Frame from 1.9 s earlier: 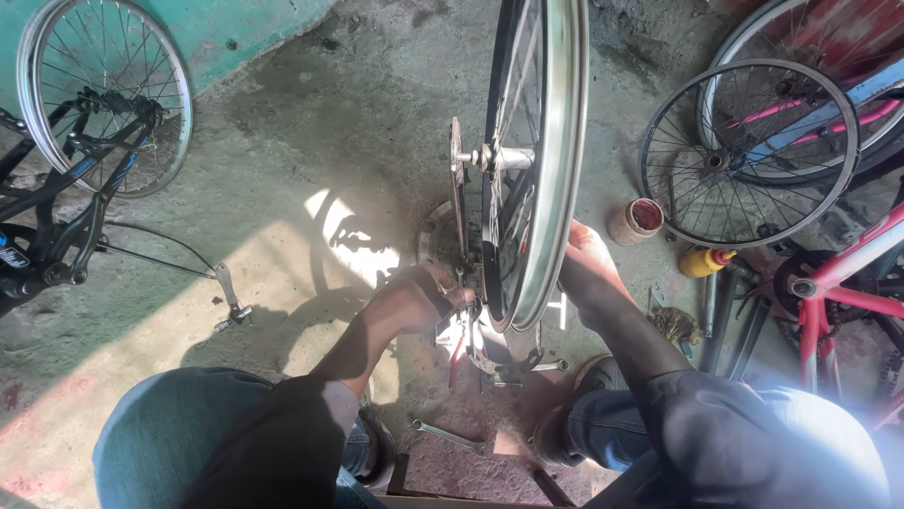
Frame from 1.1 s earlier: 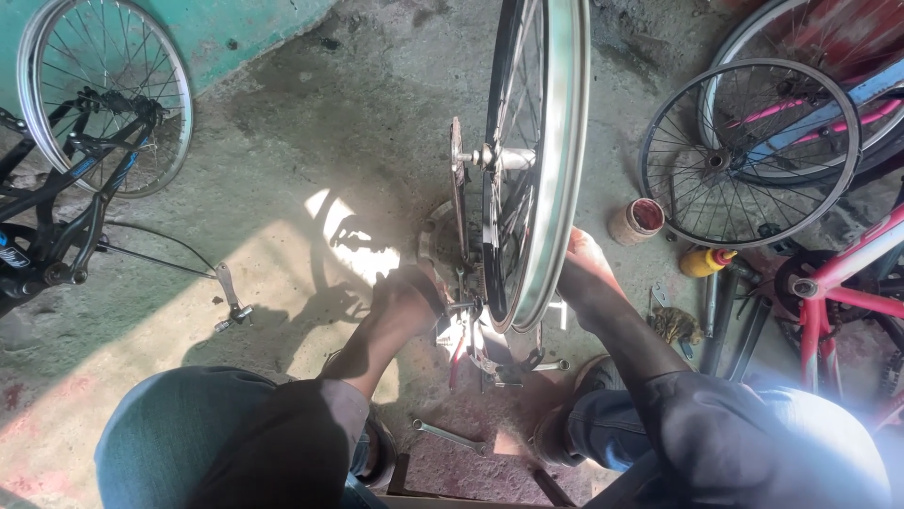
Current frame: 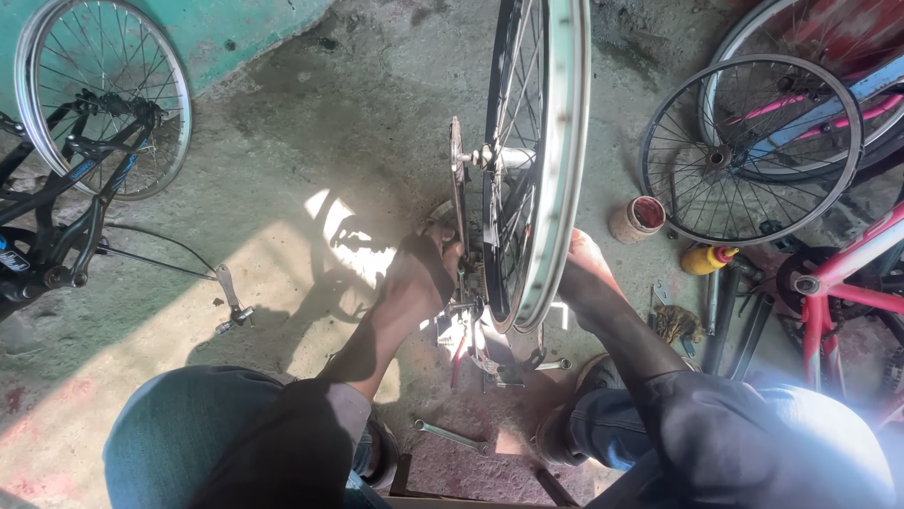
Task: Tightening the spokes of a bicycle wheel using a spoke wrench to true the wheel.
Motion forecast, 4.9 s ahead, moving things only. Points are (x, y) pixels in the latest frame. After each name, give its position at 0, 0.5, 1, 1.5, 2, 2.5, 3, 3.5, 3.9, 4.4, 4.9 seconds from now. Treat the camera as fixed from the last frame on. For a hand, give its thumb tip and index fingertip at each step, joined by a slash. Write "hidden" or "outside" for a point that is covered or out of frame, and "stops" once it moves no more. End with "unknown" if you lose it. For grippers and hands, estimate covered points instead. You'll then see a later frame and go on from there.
left hand: (461, 240)/(448, 240) (473, 227)/(475, 228) (486, 225)/(492, 223) (482, 215)/(507, 182) (489, 215)/(524, 181) (497, 233)/(494, 259) (502, 235)/(502, 248) (497, 237)/(493, 260) (492, 264)/(488, 246) (497, 287)/(496, 267) (496, 282)/(494, 263)
right hand: (521, 217)/(518, 251) (591, 178)/(574, 231) (565, 198)/(555, 232) (567, 200)/(554, 231) (566, 199)/(552, 230) (564, 197)/(552, 231) (556, 197)/(545, 234) (540, 220)/(538, 248) (537, 252)/(538, 254) (566, 259)/(558, 241) (558, 245)/(557, 240)

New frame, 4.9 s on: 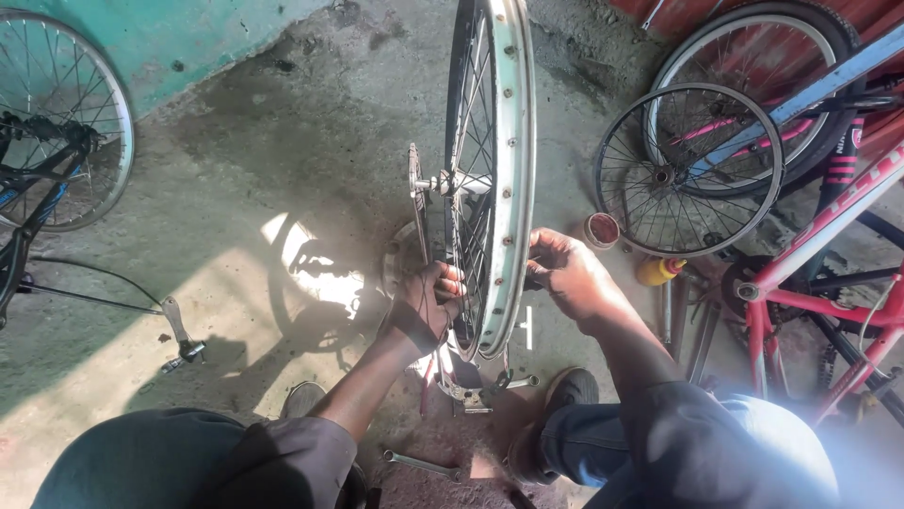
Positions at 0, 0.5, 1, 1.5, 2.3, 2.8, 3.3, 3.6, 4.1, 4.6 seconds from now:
silver-rimmed bicycle wheel: (489, 181) (515, 177) (547, 164) stops
left hand: (459, 302)/(457, 283) (466, 298)/(462, 283) (474, 294)/(466, 286) (469, 292)/(467, 291) (466, 286)/(467, 291) (474, 297)/(468, 297) (469, 298)/(478, 294) (472, 289)/(477, 288) (466, 282)/(475, 287) (468, 283)/(470, 303)
right hand: (517, 263)/(516, 259) (491, 293)/(495, 290) (489, 305)/(491, 295) (511, 284)/(499, 286) (483, 304)/(485, 296) (500, 313)/(496, 302) (498, 307)/(497, 300) (484, 306)/(478, 297) (488, 301)/(485, 289) (483, 296)/(487, 286)

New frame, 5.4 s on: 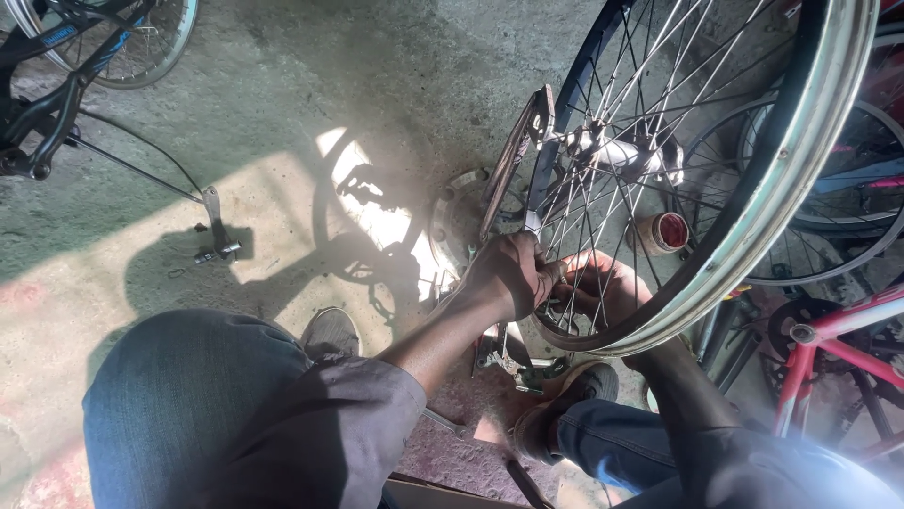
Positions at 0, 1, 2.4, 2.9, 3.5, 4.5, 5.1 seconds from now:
silver-rimmed bicycle wheel: (678, 156) (678, 155) (678, 154) (681, 154) (658, 159) stops
left hand: (553, 264)/(539, 274) (547, 256)/(541, 248) (539, 259)/(546, 274) (547, 262)/(552, 274) (526, 261)/(539, 273) (542, 266)/(541, 264) (547, 263)/(540, 261)
right hand: (551, 283)/(559, 267) (597, 277)/(597, 266) (566, 303)/(564, 282) (566, 296)/(569, 271) stops

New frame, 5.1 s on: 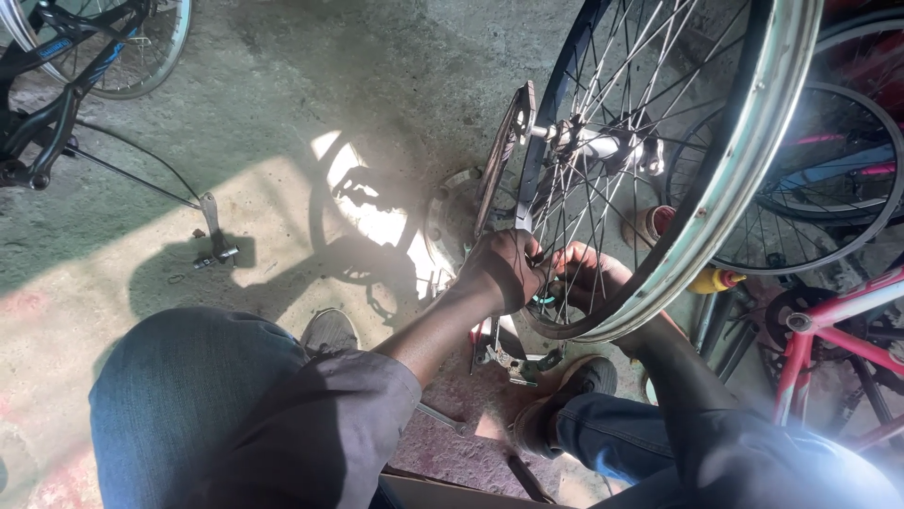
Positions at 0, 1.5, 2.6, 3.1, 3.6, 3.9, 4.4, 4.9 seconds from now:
silver-rimmed bicycle wheel: (650, 148) (653, 145) (617, 150) (598, 146) (612, 146) stops
left hand: (540, 257)/(534, 256) (539, 239)/(541, 248) (519, 181)/(544, 212) (498, 226)/(493, 226) (489, 265)/(473, 256) (460, 277)/(451, 260) (471, 315)/(457, 284) (478, 281)/(455, 297)
right hand: (553, 287)/(556, 267) (543, 287)/(545, 270) (590, 228)/(605, 217) (616, 205)/(611, 214) (612, 206)/(601, 215) (614, 202)/(604, 215) (612, 201)/(603, 215) (603, 206)/(597, 205)

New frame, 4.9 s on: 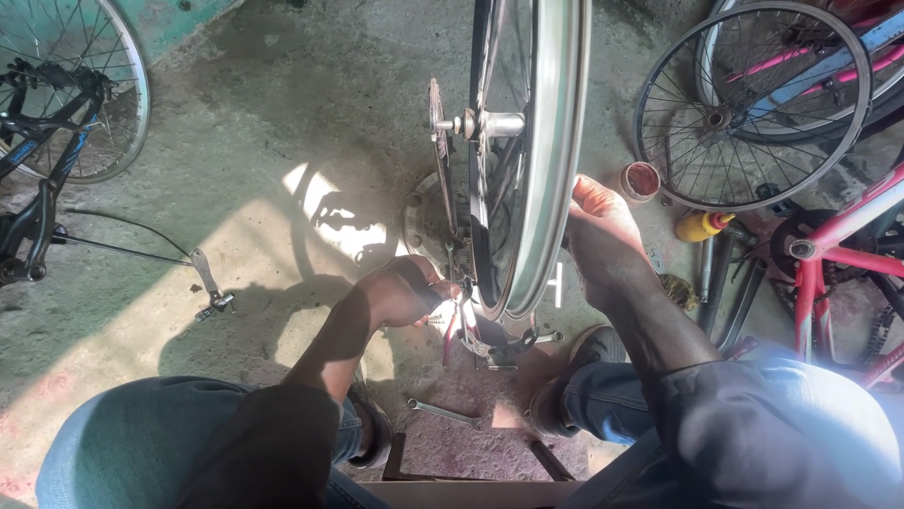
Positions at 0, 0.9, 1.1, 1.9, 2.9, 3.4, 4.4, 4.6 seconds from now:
left hand: (447, 283)/(432, 303) (439, 268)/(427, 300) (432, 250)/(418, 265) (447, 199)/(458, 196) (449, 203)/(497, 194) (449, 198)/(511, 192) (468, 212)/(487, 223) (471, 212)/(488, 232)
right hand: (535, 186)/(532, 186) (535, 189)/(525, 186) (536, 188)/(526, 187) (545, 187)/(539, 192) (549, 183)/(545, 194) stops

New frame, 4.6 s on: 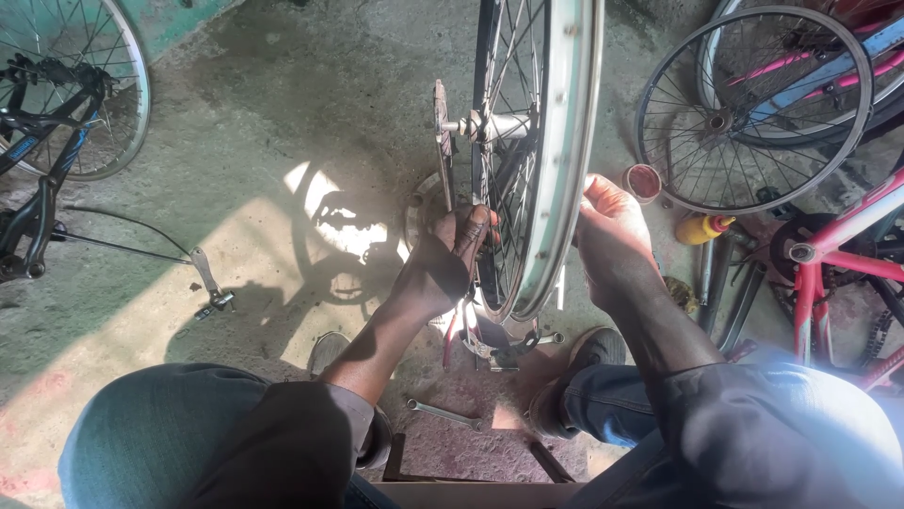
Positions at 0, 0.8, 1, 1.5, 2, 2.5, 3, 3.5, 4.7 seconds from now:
silver-rimmed bicycle wheel: (534, 127) (535, 127) (536, 128) (542, 128) (553, 128) (539, 125) stops
left hand: (476, 210)/(492, 230) (478, 207)/(493, 234) (471, 204)/(488, 224) (480, 242)/(479, 233) (482, 246)/(487, 244) (477, 231)/(480, 228) (479, 240)/(479, 233) (502, 229)/(496, 255) (488, 210)/(488, 256)
right hand: (557, 182)/(551, 197) (543, 186)/(542, 193) (535, 200)/(534, 201) (523, 239)/(526, 224) (551, 233)/(551, 223) (565, 251)/(562, 243) (567, 257)/(562, 251) (564, 257)/(557, 251) (547, 256)/(538, 254)

